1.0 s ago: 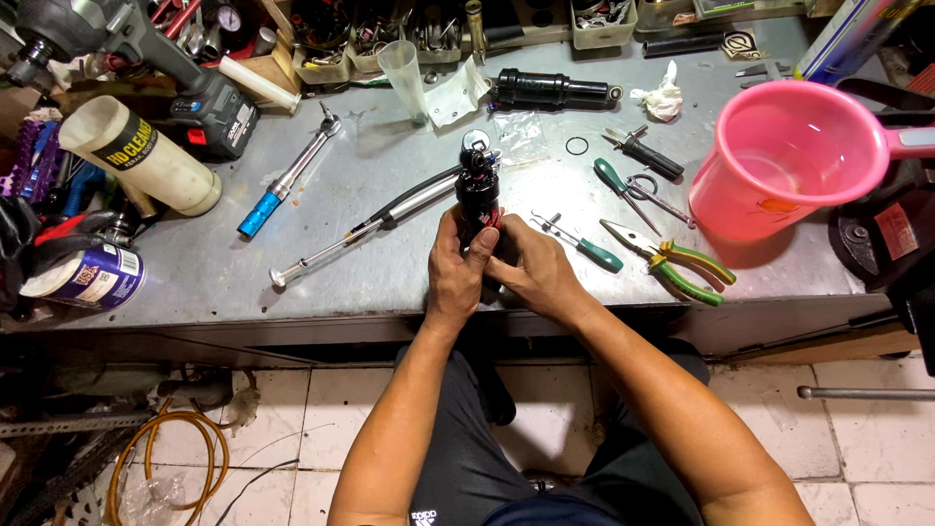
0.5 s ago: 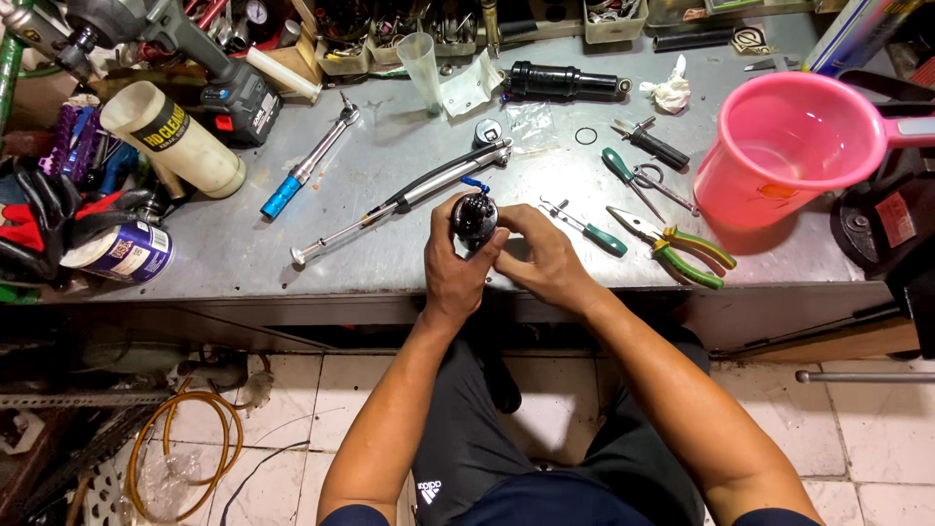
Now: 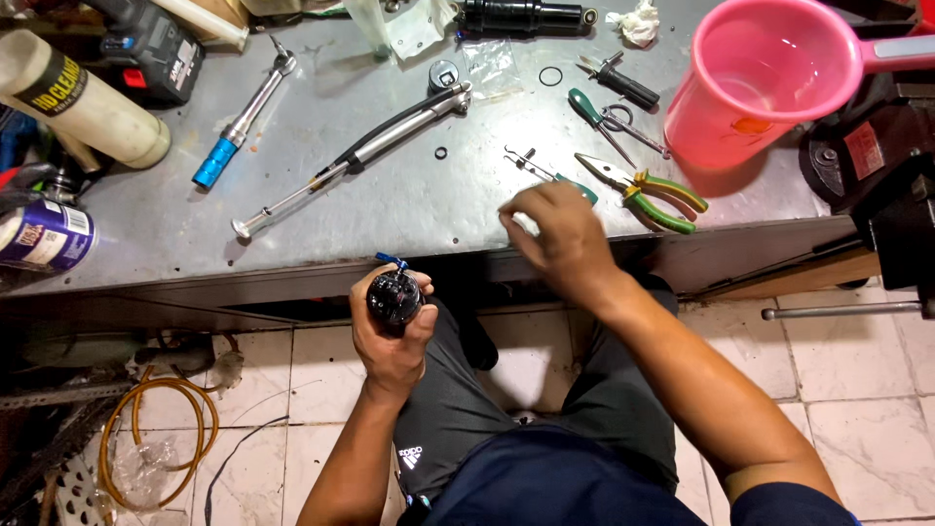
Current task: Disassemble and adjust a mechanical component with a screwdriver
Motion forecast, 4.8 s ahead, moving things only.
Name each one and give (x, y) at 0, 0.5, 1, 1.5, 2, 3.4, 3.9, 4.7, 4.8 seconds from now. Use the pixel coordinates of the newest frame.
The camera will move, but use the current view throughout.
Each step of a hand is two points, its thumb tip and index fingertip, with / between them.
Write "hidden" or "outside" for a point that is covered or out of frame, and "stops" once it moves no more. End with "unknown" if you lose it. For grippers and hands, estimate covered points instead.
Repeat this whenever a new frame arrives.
black bicycle shock absorber with blue lever: (393, 301) (413, 312) (417, 305) (451, 315) (455, 312) (418, 235) (399, 209) (385, 198) (384, 195)
green-handled hook pick: (554, 177) (540, 168) (552, 132) (567, 142) stops
left hand: (439, 303)/(397, 267) (440, 320)/(420, 295) (444, 318)/(428, 294) (478, 329)/(448, 290) (481, 331)/(453, 292) (437, 239)/(430, 219) (435, 227)/(424, 175) (433, 207)/(408, 167) (431, 207)/(408, 169)
right hand: (502, 221)/(503, 213) (542, 177)/(527, 158) (546, 146)/(541, 123) (472, 302)/(474, 300) (481, 299)/(482, 308) (623, 317)/(642, 300) (537, 178)/(536, 167) (537, 168)/(536, 157) (537, 166)/(536, 156)

